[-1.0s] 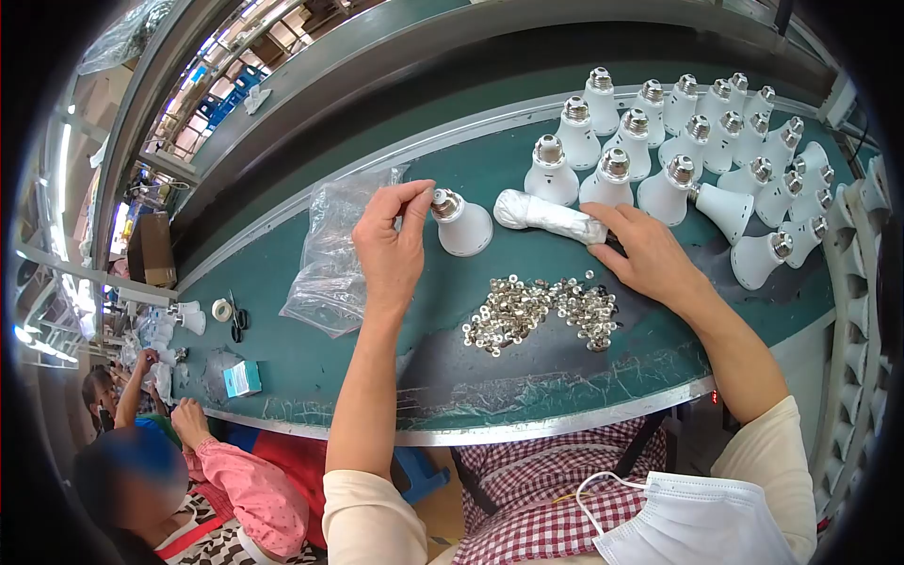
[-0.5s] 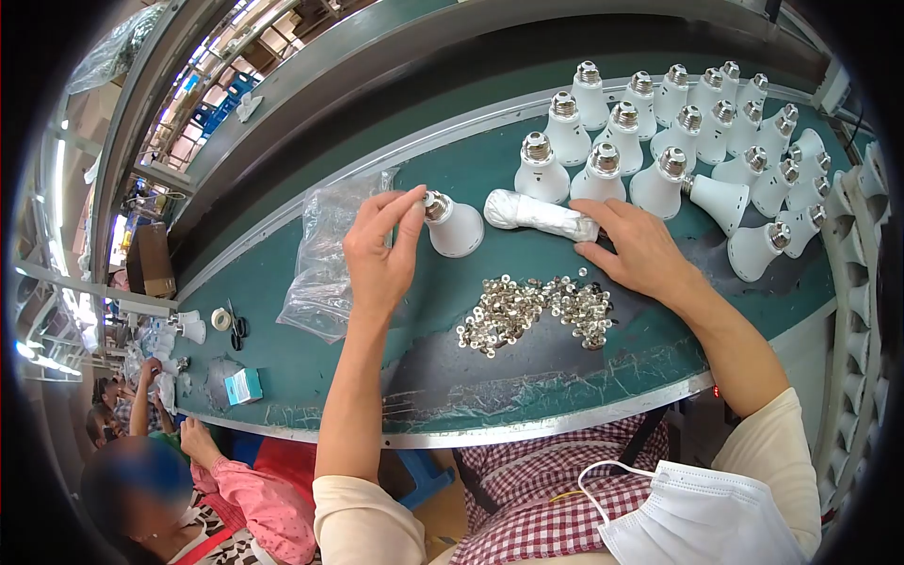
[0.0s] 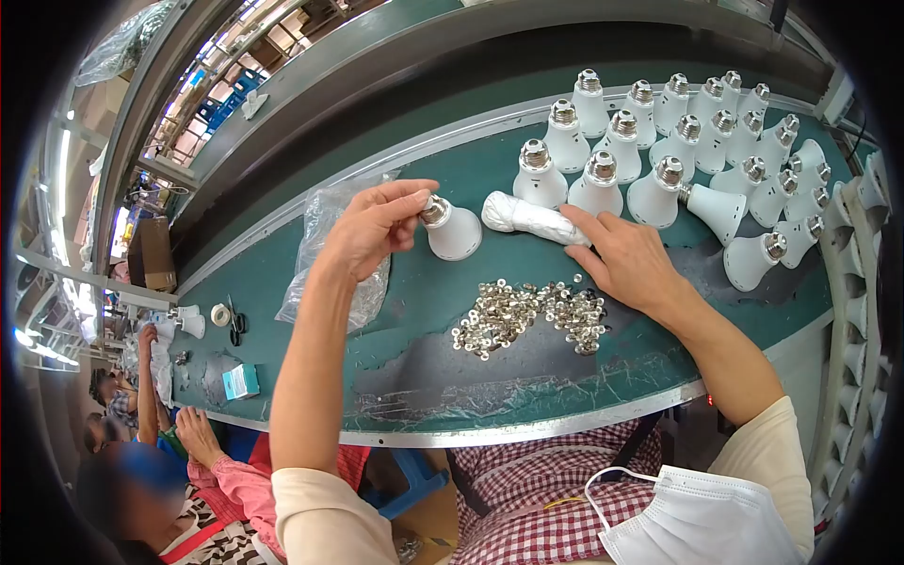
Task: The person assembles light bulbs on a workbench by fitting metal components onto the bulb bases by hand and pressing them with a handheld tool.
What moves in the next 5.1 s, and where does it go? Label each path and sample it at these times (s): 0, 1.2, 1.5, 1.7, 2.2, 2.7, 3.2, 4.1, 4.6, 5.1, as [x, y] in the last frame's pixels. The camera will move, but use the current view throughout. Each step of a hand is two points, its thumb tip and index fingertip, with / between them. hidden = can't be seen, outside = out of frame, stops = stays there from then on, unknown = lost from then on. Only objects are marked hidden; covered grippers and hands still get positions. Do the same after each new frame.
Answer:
white light bulb with metal base: [451, 229] [449, 226] [492, 167] [503, 154] stops
screwdriver with white wrapped handle: [537, 220] [487, 183] [637, 257] [650, 257] stops
pile of small metal contacts: [527, 315] [527, 315] [527, 315] [527, 315] [570, 330] [528, 303] [529, 316] stops
left hand: [421, 190]/[432, 187] [451, 225]/[433, 199] [493, 175]/[472, 138] [493, 212]/[469, 165] [559, 323]/[533, 274] [602, 332]/[588, 293] [589, 278]/[590, 288] [524, 373]/[497, 383] [330, 395]/[322, 387] [333, 400]/[324, 397]
right hand: [576, 252]/[570, 211] [561, 235]/[522, 191] [674, 297]/[673, 251] [690, 300]/[696, 258] [559, 307]/[553, 255] [604, 241]/[593, 211] [545, 378]/[531, 370] [581, 242]/[577, 246] [567, 225]/[562, 223] [561, 243]/[559, 244]

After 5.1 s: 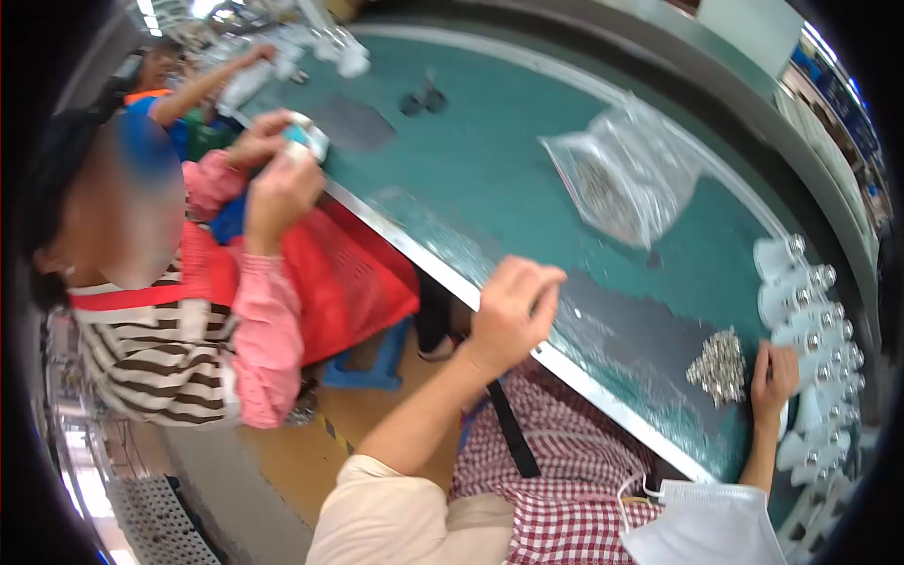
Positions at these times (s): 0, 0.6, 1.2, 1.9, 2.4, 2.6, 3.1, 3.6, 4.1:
left hand: [548, 284]/[556, 277] [574, 299]/[580, 289] [580, 297]/[573, 245] [748, 535]/[758, 507] [737, 540]/[739, 517] [732, 538]/[729, 519] [555, 297]/[561, 284] [569, 316]/[566, 298] [561, 318]/[552, 298]
right hand: [766, 348]/[765, 348] [778, 352]/[780, 347] [790, 358]/[794, 352] [658, 480]/[648, 453] [615, 534]/[596, 504] [622, 536]/[602, 508] [725, 465]/[740, 463] stops

